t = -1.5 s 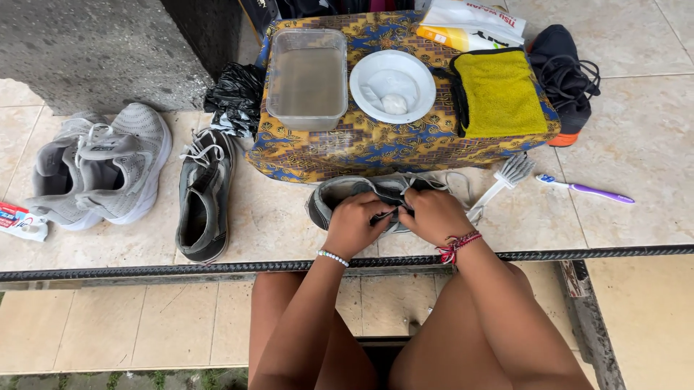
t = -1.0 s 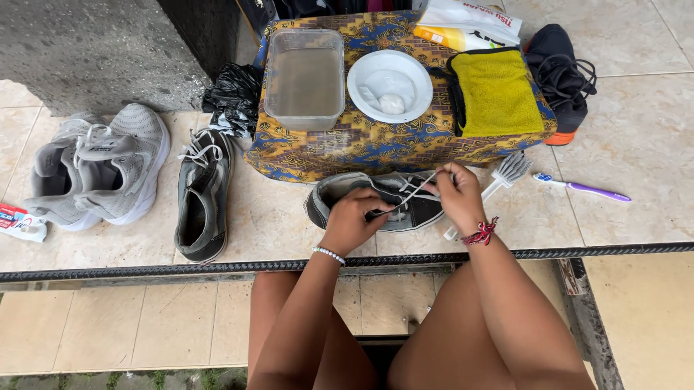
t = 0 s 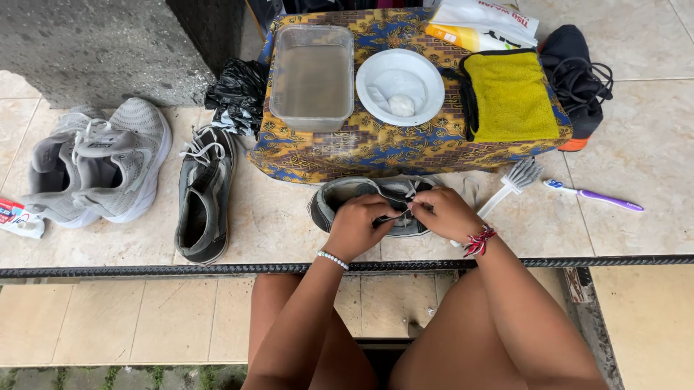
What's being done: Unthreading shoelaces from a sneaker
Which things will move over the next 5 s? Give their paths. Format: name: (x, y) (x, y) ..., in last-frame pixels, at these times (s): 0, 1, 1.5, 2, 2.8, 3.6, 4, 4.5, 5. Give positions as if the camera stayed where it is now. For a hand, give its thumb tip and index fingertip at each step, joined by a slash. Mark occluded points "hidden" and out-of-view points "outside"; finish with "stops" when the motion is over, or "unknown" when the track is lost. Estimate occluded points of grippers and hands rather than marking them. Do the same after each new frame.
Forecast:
light gray shoelace: (410, 203) (422, 194) (417, 200) (422, 193) (413, 203) (408, 195) (424, 198) (409, 193) (414, 194)
left hand: (392, 220)/(395, 218) (394, 196)/(386, 214) (392, 198)/(385, 216) (387, 189)/(384, 212) (390, 189)/(386, 207) (388, 184)/(382, 190) stops
right hand: (412, 209)/(416, 214) (405, 217)/(412, 214) (408, 218)/(409, 216) (410, 207)/(419, 210) (416, 222)/(415, 233) (403, 206)/(421, 207) (446, 181)/(441, 199) (408, 201)/(416, 198) (413, 205)/(418, 200)

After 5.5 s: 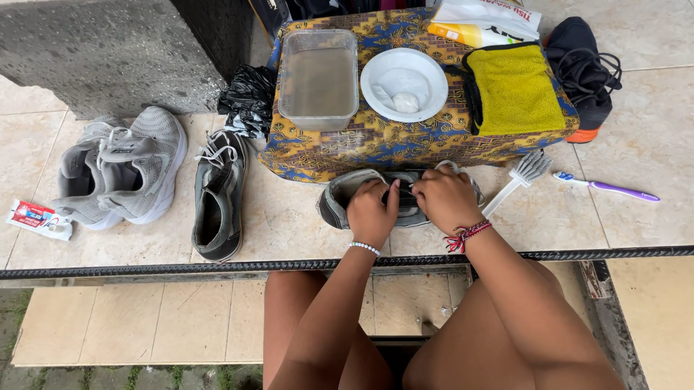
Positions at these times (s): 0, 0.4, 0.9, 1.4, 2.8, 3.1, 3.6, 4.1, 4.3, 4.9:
light gray shoelace: (423, 186) (422, 184) (418, 184) (432, 196) (417, 197) (426, 202) (418, 198) (417, 197) (435, 202) (430, 197)
left hand: (397, 184)/(391, 193) (392, 175)/(401, 192) (394, 196)/(402, 183) (394, 194)/(403, 185) (395, 194)/(399, 187) (395, 192)/(396, 188) (408, 191)/(396, 192) (402, 187)/(398, 191) (402, 196)/(399, 189) (395, 200)/(399, 188)
right hand: (420, 199)/(420, 197) (421, 201)/(420, 199) (422, 205)/(421, 207) (448, 184)/(439, 176) (413, 205)/(417, 206) (444, 182)/(442, 199) (415, 203)/(421, 204) (420, 196)/(423, 194) (463, 174)/(466, 158) (439, 187)/(446, 182)

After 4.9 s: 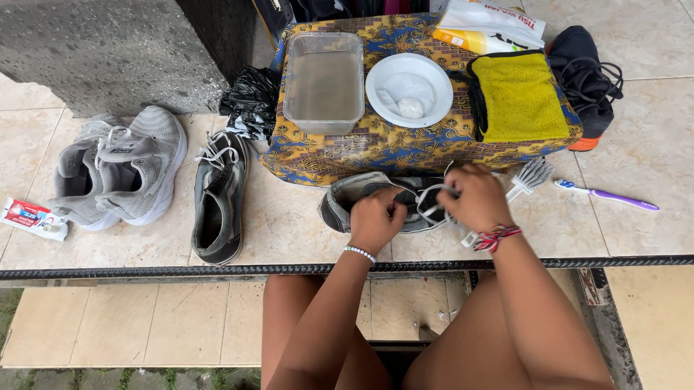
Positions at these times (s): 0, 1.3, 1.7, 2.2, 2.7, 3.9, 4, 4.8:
light gray shoelace: (433, 203) (444, 188) (453, 187) (451, 189) (447, 197) (425, 200) (432, 195) (420, 200)
left hand: (397, 205)/(401, 193) (403, 215)/(405, 196) (403, 210)/(403, 190) (405, 213)/(405, 187) (399, 215)/(391, 209) (407, 211)/(398, 191) (403, 209)/(397, 193) (403, 204)/(400, 183)
right hand: (441, 193)/(449, 189) (428, 208)/(420, 206) (421, 209)/(421, 204) (416, 196)/(422, 197) (365, 173)/(354, 163) (375, 248)/(385, 263) (392, 230)/(407, 248) (402, 227)/(405, 235)

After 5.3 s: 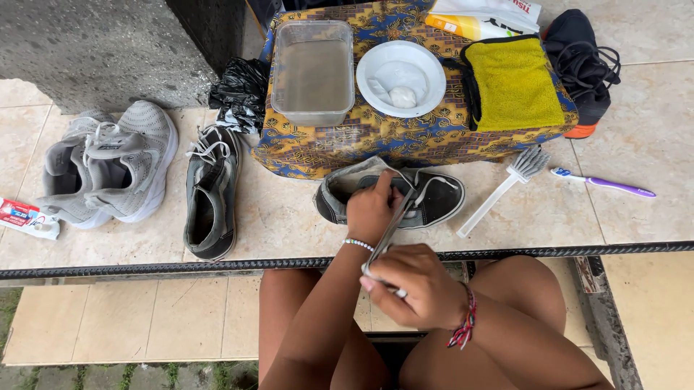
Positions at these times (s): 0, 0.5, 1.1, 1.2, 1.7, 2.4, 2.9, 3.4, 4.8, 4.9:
black and gray canvas sneaker: (390, 195) (387, 196) (376, 197) (375, 195) (380, 191) stops
light gray shoelace: (407, 206) (422, 198) (373, 205) (369, 202) (371, 201) (377, 206) (379, 212) (380, 212) (397, 209) (398, 209)
left hand: (393, 193)/(393, 178) (388, 191)/(399, 198) (339, 168)/(359, 202) (333, 168)/(352, 204) (329, 168)/(359, 203) (377, 190)/(369, 197) (383, 195)/(376, 208) (382, 186)/(374, 208) (391, 185)/(393, 197) (391, 185)/(392, 195)
right hand: (364, 280)/(381, 287) (455, 157)/(447, 180) (388, 211)/(384, 183) (388, 204)/(383, 177) (396, 196)/(387, 175) (399, 196)/(399, 178) (399, 197)/(398, 178) (399, 198)/(401, 178) (407, 176)/(415, 172) (407, 177)/(415, 173)

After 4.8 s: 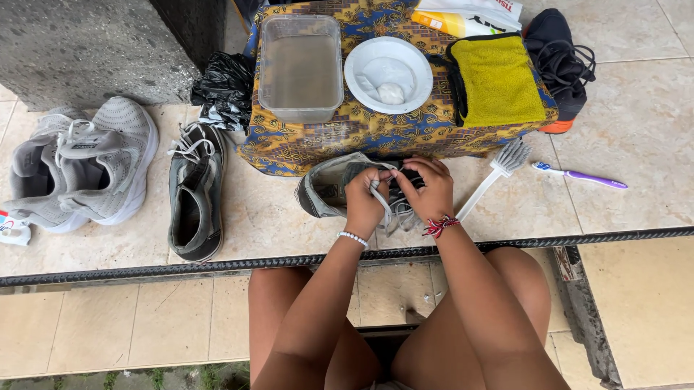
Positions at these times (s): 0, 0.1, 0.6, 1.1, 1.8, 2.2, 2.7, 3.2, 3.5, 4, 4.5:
light gray shoelace: (388, 204) (389, 204) (386, 206) (382, 202) (376, 199) (366, 198) (365, 194) (353, 193) (348, 184) (341, 203) (319, 200)
left hand: (382, 180)/(383, 192) (381, 180)/(382, 190) (378, 187)/(377, 194) (381, 177)/(373, 169) (380, 172)/(377, 188) (368, 163)/(370, 177) (352, 152)/(360, 165) (313, 155)/(328, 172) (307, 135)/(316, 158) (304, 200)/(312, 172) (377, 188)/(382, 186)
right hand: (396, 171)/(404, 167) (397, 172)/(405, 168) (399, 170)/(405, 169) (394, 177)/(400, 174) (395, 182)/(407, 177) (401, 190)/(392, 183) (401, 192)/(391, 183) (404, 197)/(396, 181) (408, 193)/(400, 178) (411, 191)/(399, 180) (409, 193)/(402, 187)

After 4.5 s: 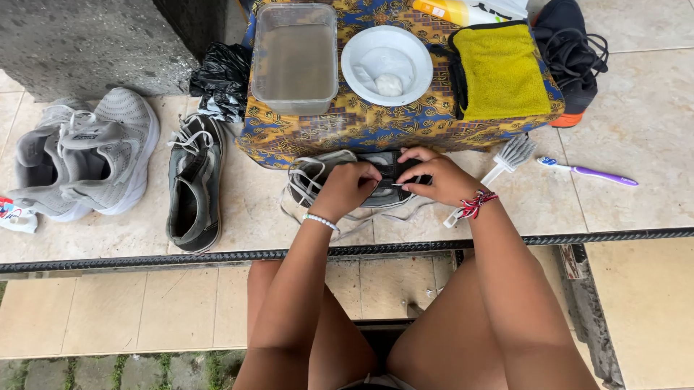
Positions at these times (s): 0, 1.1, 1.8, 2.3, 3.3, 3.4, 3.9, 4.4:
light gray shoelace: (314, 195) (313, 194) (319, 190) (354, 195) (355, 205) (361, 206) (424, 177) (470, 161)
left hand: (374, 183)/(379, 181) (376, 187)/(382, 182) (375, 187)/(373, 184) (337, 157)/(342, 158) (360, 221)/(362, 219) (366, 216)/(364, 217) (383, 209)/(385, 210) (357, 222)/(358, 202)
right hand: (406, 188)/(400, 183) (397, 188)/(392, 180) (390, 190)/(393, 187) (391, 190)/(393, 183) (385, 216)/(385, 212) (388, 215)/(385, 208) (451, 171)/(438, 155) (458, 175)/(461, 167)

